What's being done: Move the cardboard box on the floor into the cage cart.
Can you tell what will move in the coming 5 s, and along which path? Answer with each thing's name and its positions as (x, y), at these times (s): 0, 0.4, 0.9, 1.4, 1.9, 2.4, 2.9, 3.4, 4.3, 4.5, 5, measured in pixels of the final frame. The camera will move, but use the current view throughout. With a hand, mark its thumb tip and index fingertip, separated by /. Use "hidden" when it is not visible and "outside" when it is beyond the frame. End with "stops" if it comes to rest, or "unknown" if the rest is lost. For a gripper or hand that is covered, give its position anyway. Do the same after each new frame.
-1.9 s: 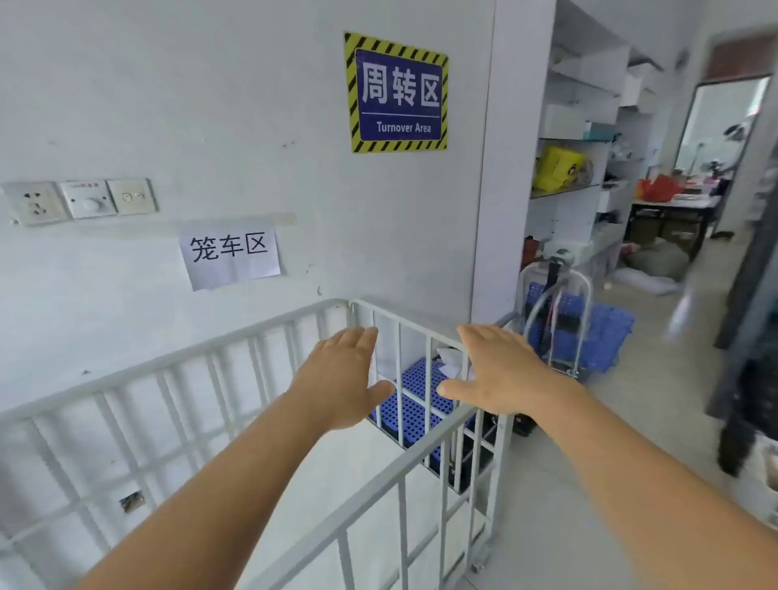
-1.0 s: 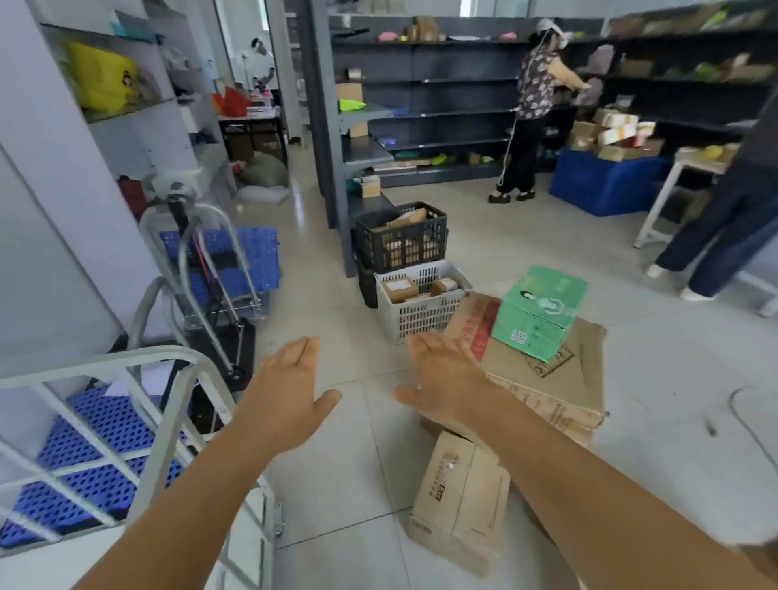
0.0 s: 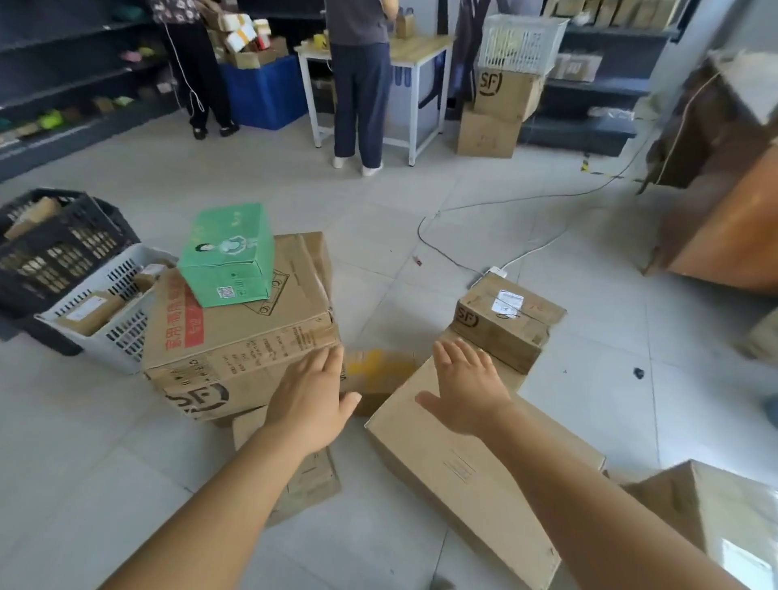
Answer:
plain brown cardboard box with small stamp: (480, 456) (480, 456) (480, 456) (473, 461) (474, 470) (474, 465) (466, 419) (418, 360) (103, 323) outside hidden
left hand: (360, 379)/(339, 330) (447, 366)/(436, 329) (438, 383)/(435, 359) (422, 398)/(415, 372) (424, 408)/(407, 373) (417, 409)/(400, 372) (397, 380)/(372, 347) (325, 355)/(273, 321) outside unknown
right hand: (416, 383)/(435, 332) (526, 397)/(556, 364) (545, 454)/(581, 449) (538, 497)/(582, 509) (534, 501)/(590, 512) (543, 492)/(596, 500) (556, 437)/(608, 427) (519, 367)/(561, 342) (276, 280)/(329, 214) (133, 300)/(211, 204) outside

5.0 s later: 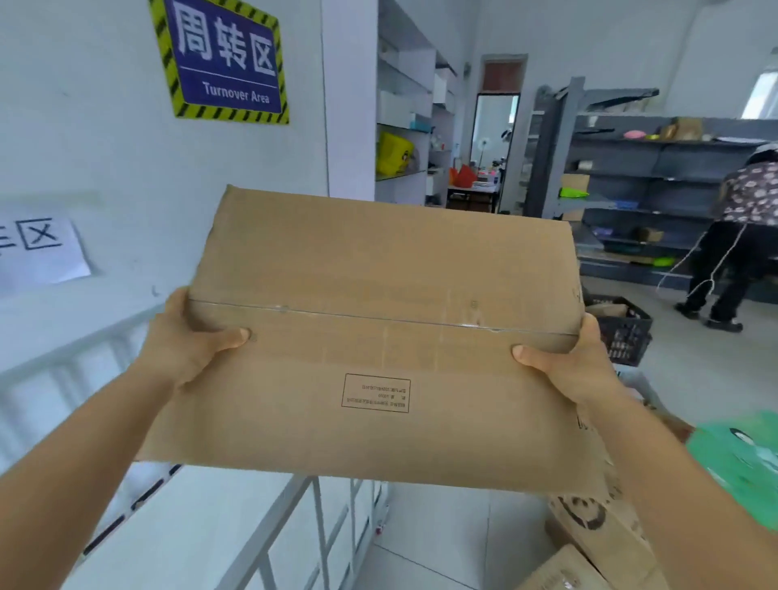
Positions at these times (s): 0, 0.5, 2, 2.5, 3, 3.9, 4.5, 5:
plain brown cardboard box with small stamp: (383, 331) (170, 338) (171, 439) (194, 457) (199, 477) (198, 471) (190, 480) (190, 480)
left hand: (257, 331)/(207, 291) outside (84, 481)/(39, 519) (130, 509)/(94, 533) (144, 534)/(115, 550) (152, 524)/(114, 536) (166, 455)/(135, 443) (187, 412)/(154, 395)
right hand: (513, 347)/(567, 315) (291, 324)/(337, 287) (233, 391)/(249, 367) (242, 413)/(254, 390) (241, 438)/(250, 415) (238, 437)/(245, 414) (215, 424)/(211, 396) (222, 395)/(226, 362)

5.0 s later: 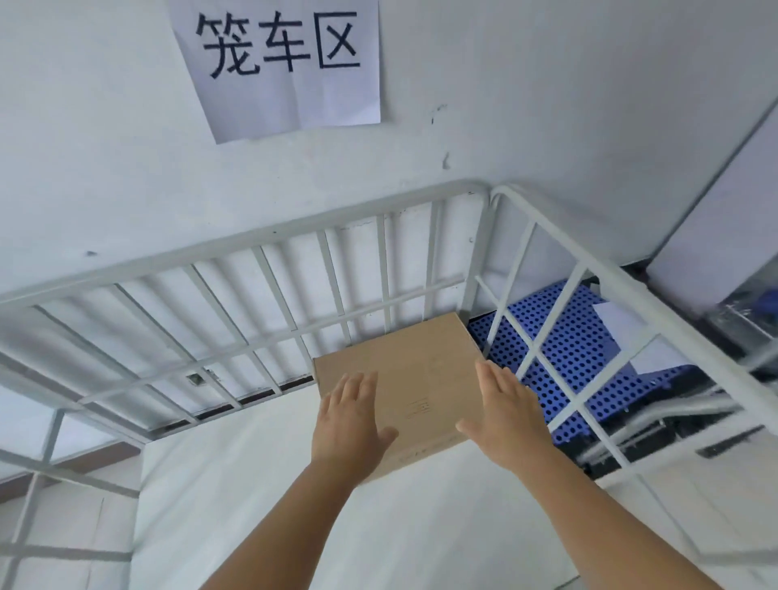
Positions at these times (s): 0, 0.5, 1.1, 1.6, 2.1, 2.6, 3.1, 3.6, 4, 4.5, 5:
left hand: (399, 418)/(373, 360) outside/(517, 507) unknown
right hand: (455, 410)/(484, 351) outside/(714, 573) unknown

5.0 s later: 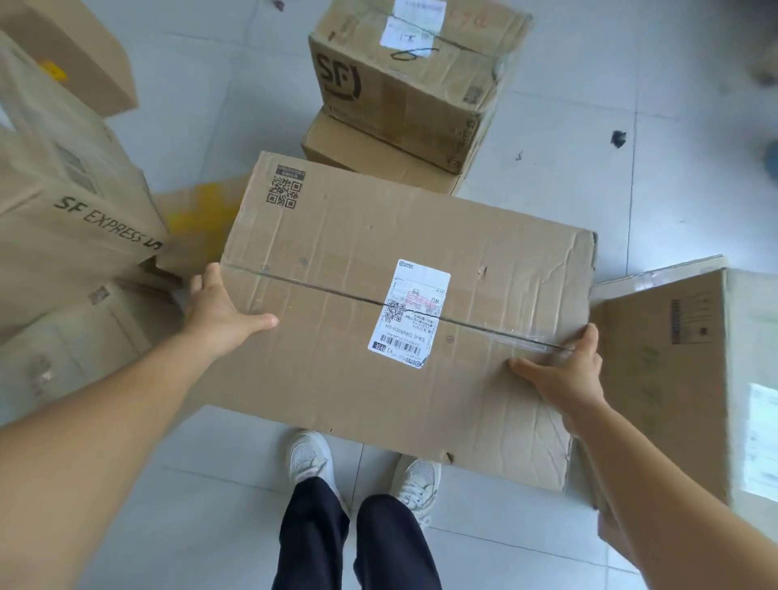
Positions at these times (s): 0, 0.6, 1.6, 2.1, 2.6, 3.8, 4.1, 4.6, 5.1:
brown cardboard box with white label and QR code: (404, 316) (212, 307) hidden hidden hidden hidden outside outside outside
left hand: (277, 316)/(212, 262) outside unknown
right hand: (511, 358)/(587, 319) (525, 302)/(671, 140) unknown

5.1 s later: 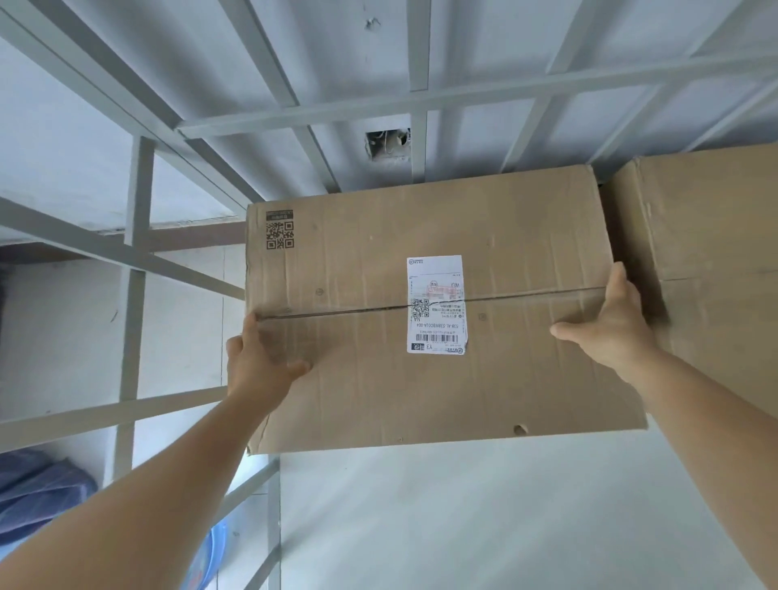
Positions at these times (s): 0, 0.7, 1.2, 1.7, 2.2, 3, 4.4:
left hand: (306, 361)/(257, 309) (389, 391)/(348, 298) unknown
right hand: (553, 327)/(621, 263) (546, 375)/(601, 277) unknown

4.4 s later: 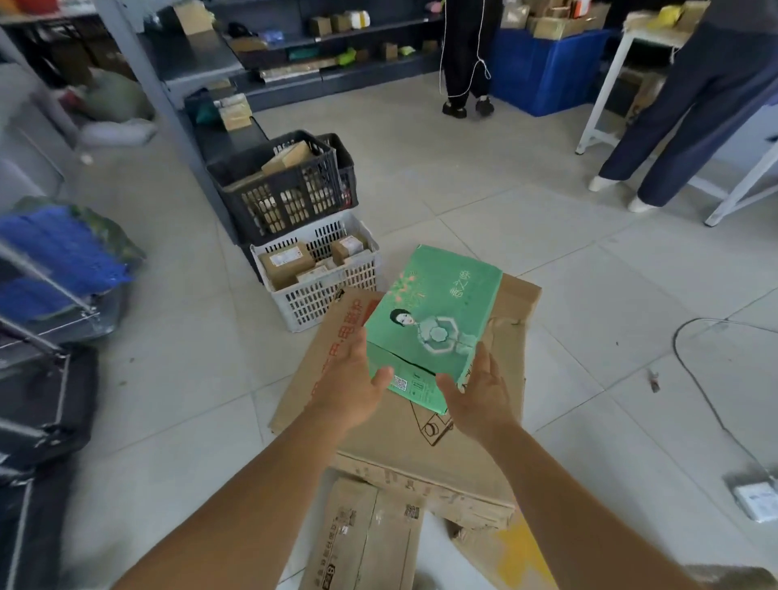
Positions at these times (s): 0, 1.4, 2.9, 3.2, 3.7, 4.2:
small green printed box: (432, 322) (245, 589) (342, 560) stops
induction cooker carton with red stripe: (407, 401) (407, 401) (407, 401) (407, 401) (407, 401) (411, 386)
left hand: (390, 363)/(362, 321) outside outside/(283, 539) (295, 543)/(275, 484) (332, 399)/(317, 362) (341, 383)/(320, 342)
right hand: (439, 373)/(478, 338) outside/(302, 540) (385, 573)/(387, 505) (423, 540)/(442, 468) (481, 427)/(515, 390) (474, 412)/(522, 377)

